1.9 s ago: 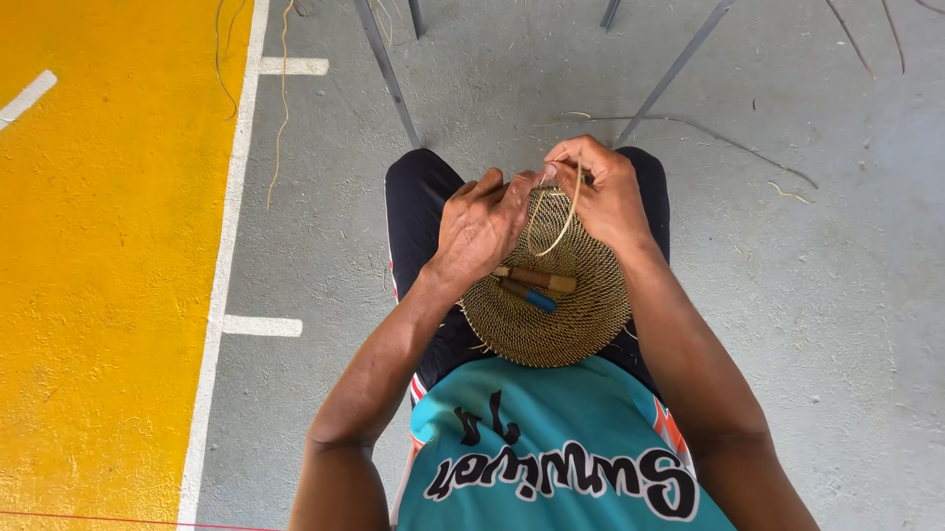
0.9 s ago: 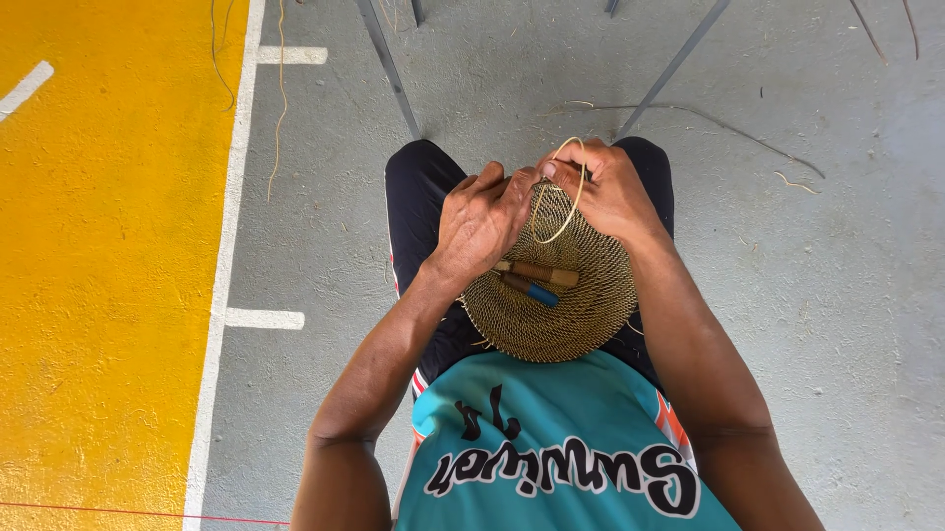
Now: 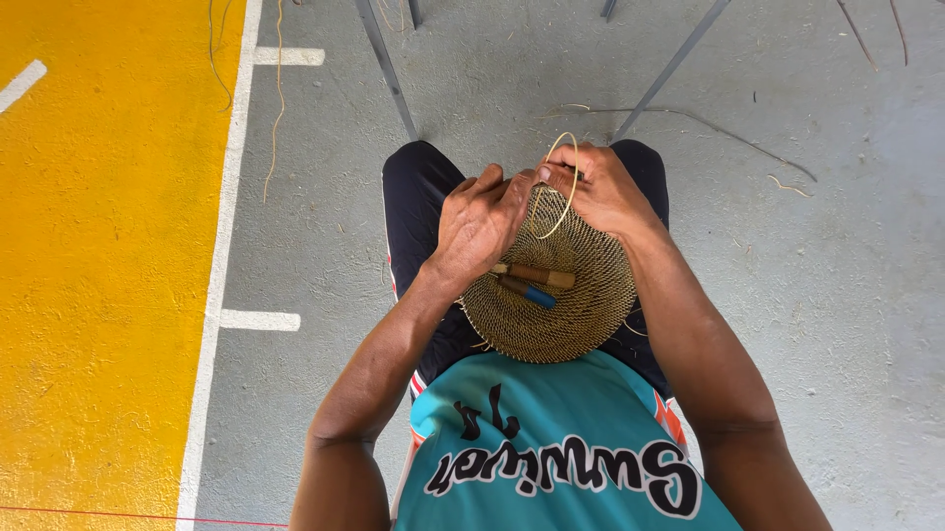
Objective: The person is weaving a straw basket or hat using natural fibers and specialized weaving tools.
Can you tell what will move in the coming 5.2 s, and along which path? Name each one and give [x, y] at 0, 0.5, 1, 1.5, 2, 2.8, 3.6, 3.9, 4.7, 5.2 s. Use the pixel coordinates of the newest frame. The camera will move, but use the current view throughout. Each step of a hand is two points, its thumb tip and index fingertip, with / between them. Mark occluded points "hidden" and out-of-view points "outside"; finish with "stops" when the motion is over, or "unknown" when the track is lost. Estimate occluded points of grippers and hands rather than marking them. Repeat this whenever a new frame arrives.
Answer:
round woven straw basket: [546, 271] [550, 268] [549, 272] [540, 268] [553, 274] [548, 275] [544, 271] [545, 268] [550, 262] [543, 251]
long pale weaving fiber strand: [573, 192] [567, 118] [553, 209] [645, 150] [772, 283] [793, 255] [781, 240] [701, 83] [573, 58] [540, 82]
left hand: [528, 192]/[530, 168] [524, 185]/[524, 175] [522, 187]/[514, 182] [513, 185]/[510, 179] [529, 211]/[524, 195] [535, 218]/[524, 187] [541, 195]/[542, 179] [535, 194]/[537, 180] [521, 184]/[547, 153] [508, 168]/[531, 143]
right hand: [540, 171]/[541, 175] [537, 225]/[534, 221] [528, 253]/[513, 243] [555, 279]/[552, 240] [574, 203]/[573, 187] [565, 206]/[572, 190] [566, 199]/[570, 186] [561, 196]/[564, 193] [541, 180]/[547, 172] [545, 184]/[545, 175]

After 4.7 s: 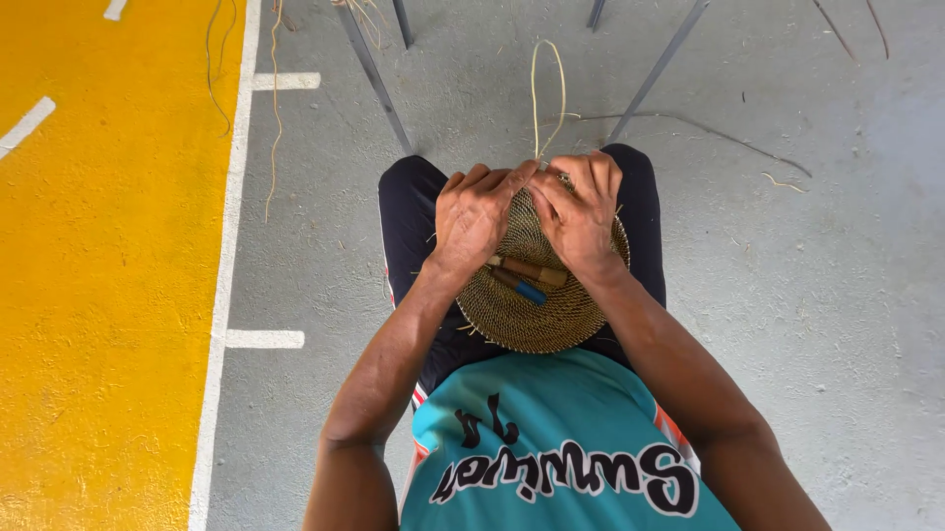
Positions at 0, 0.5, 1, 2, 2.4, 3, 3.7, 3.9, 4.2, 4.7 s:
long pale weaving fiber strand: [548, 66] [518, 91] [514, 100] [533, 240] [593, 273] [596, 270] [591, 242] [577, 229] [564, 182] [561, 191]
left hand: [506, 190]/[530, 159] [493, 176]/[514, 150] [488, 179]/[509, 151] [503, 211]/[509, 173] [505, 220]/[508, 179] [504, 220]/[508, 183] [505, 218]/[507, 180] [503, 218]/[509, 182] [498, 190]/[499, 177] [503, 189]/[501, 182]
right hand: [526, 186]/[530, 177] [529, 189]/[528, 180] [503, 238]/[511, 237] [528, 145]/[523, 130] [541, 168]/[549, 159] [538, 178]/[546, 168] [524, 189]/[529, 160] [523, 188]/[528, 146] [535, 208]/[526, 197] [509, 237]/[509, 204]

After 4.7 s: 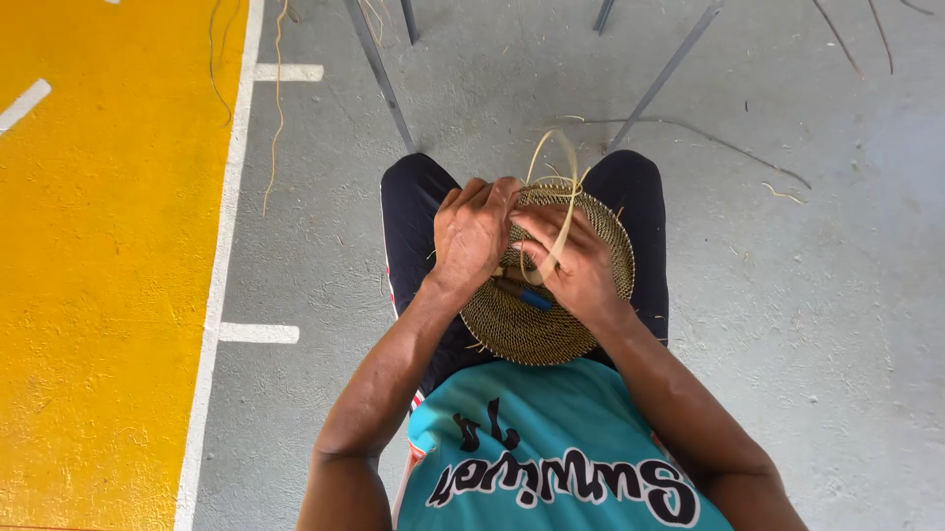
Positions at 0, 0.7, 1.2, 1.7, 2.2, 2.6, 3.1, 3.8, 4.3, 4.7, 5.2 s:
long pale weaving fiber strand: [571, 199] [561, 223] [594, 183] [522, 247] [691, 169] [558, 77] [560, 108] [539, 87] [502, 268] [561, 222] [585, 232]
left hand: [513, 195]/[511, 188] [503, 200]/[500, 194] [507, 205]/[503, 195] [506, 207]/[501, 202] [504, 207]/[513, 190] [511, 202]/[512, 176] [511, 196]/[508, 189] [508, 189]/[501, 187] [511, 231]/[509, 213] [510, 213]/[514, 193] [517, 214]/[513, 190]
right hand: [518, 242]/[520, 209] [576, 192]/[579, 178] [516, 279]/[506, 269] [511, 306]/[491, 299] [553, 211]/[554, 197] [531, 205]/[536, 194] [512, 246]/[520, 240] [518, 220]/[532, 212] [493, 231]/[490, 210] [544, 179]/[546, 166] [539, 186]/[542, 172]

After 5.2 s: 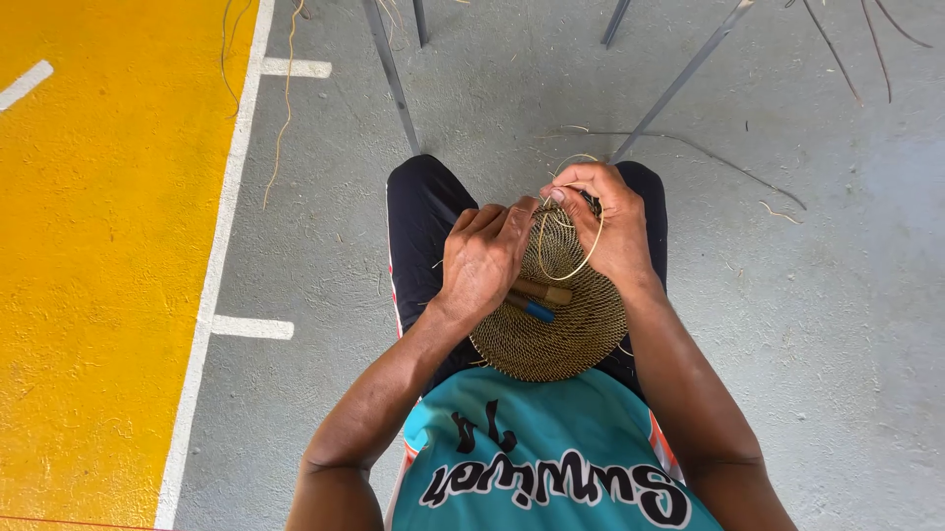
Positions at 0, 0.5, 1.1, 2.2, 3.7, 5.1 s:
long pale weaving fiber strand: [596, 243] [568, 228] [557, 159] [672, 121] [705, 294] [608, 81]
left hand: [529, 222]/[526, 198] [529, 221]/[528, 197] [520, 221]/[529, 199] [504, 199]/[516, 189] [531, 220]/[548, 198] [531, 213]/[563, 183]
right hand: [552, 194]/[556, 181] [543, 201]/[544, 167] [539, 225]/[540, 226] [590, 246]/[579, 227] [577, 217]/[584, 207] [569, 180]/[568, 178]

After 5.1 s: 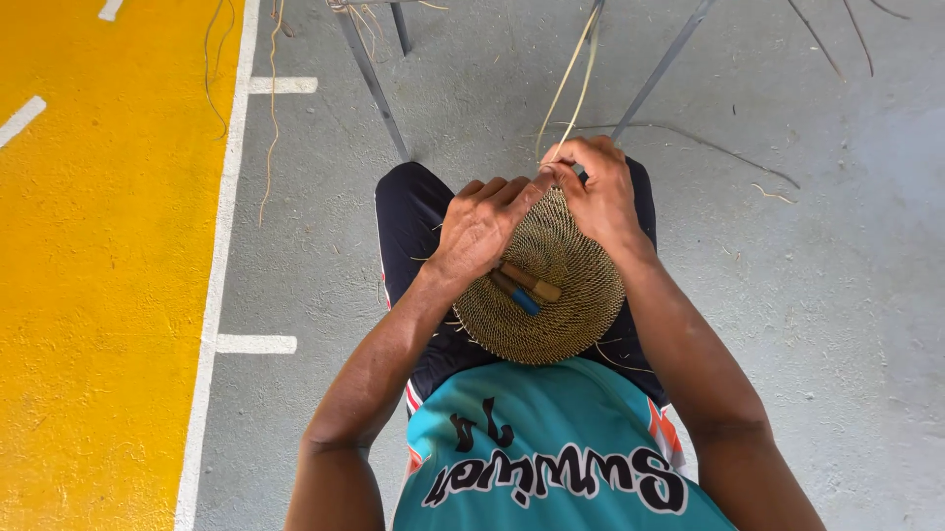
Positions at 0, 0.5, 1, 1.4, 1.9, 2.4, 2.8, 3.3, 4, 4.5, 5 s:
long pale weaving fiber strand: [580, 66] [541, 79] [535, 88] [533, 96] [469, 227] [570, 233] [574, 235] [547, 185] [520, 175] [562, 192] [610, 101]
left hand: [515, 202]/[543, 170] [507, 195]/[523, 163] [503, 189]/[509, 166] [501, 194]/[499, 192] [489, 213]/[498, 189] [502, 210]/[503, 179] [503, 211]/[506, 180] [503, 204]/[506, 196] [497, 211]/[506, 187] [494, 204]/[496, 196] [498, 193]/[513, 184]
right hand: [550, 167]/[549, 165] [528, 190]/[538, 184] [535, 205]/[536, 205] [523, 224]/[516, 222] [516, 176]/[508, 151] [531, 180]/[536, 167] [527, 188]/[530, 173] [545, 174]/[551, 149] [514, 249]/[507, 236] [539, 280]/[531, 260] [523, 201]/[529, 186]

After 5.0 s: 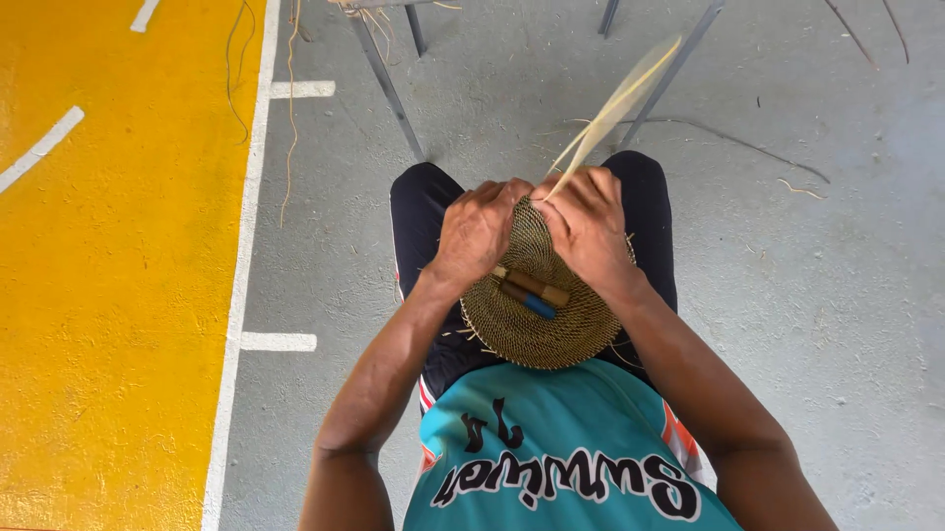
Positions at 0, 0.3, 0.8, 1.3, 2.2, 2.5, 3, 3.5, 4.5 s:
long pale weaving fiber strand: [620, 103] [556, 55] [539, 108] [553, 95] [505, 261] [471, 225] [495, 265] [571, 238] [550, 172]
left hand: [508, 198]/[523, 188] [514, 208]/[544, 176] [518, 205]/[534, 175] [519, 202]/[538, 172] [503, 200]/[523, 170] [516, 231]/[532, 208] [517, 226]/[516, 204] [517, 225]/[513, 204] [509, 217]/[520, 196]
right hand: [533, 206]/[539, 190] [544, 164]/[543, 164] [537, 197]/[542, 194] [539, 224]/[544, 206] [470, 388]/[473, 391] [519, 166]/[502, 151] [530, 199]/[526, 189] [542, 191]/[545, 178] [532, 230]/[532, 212]

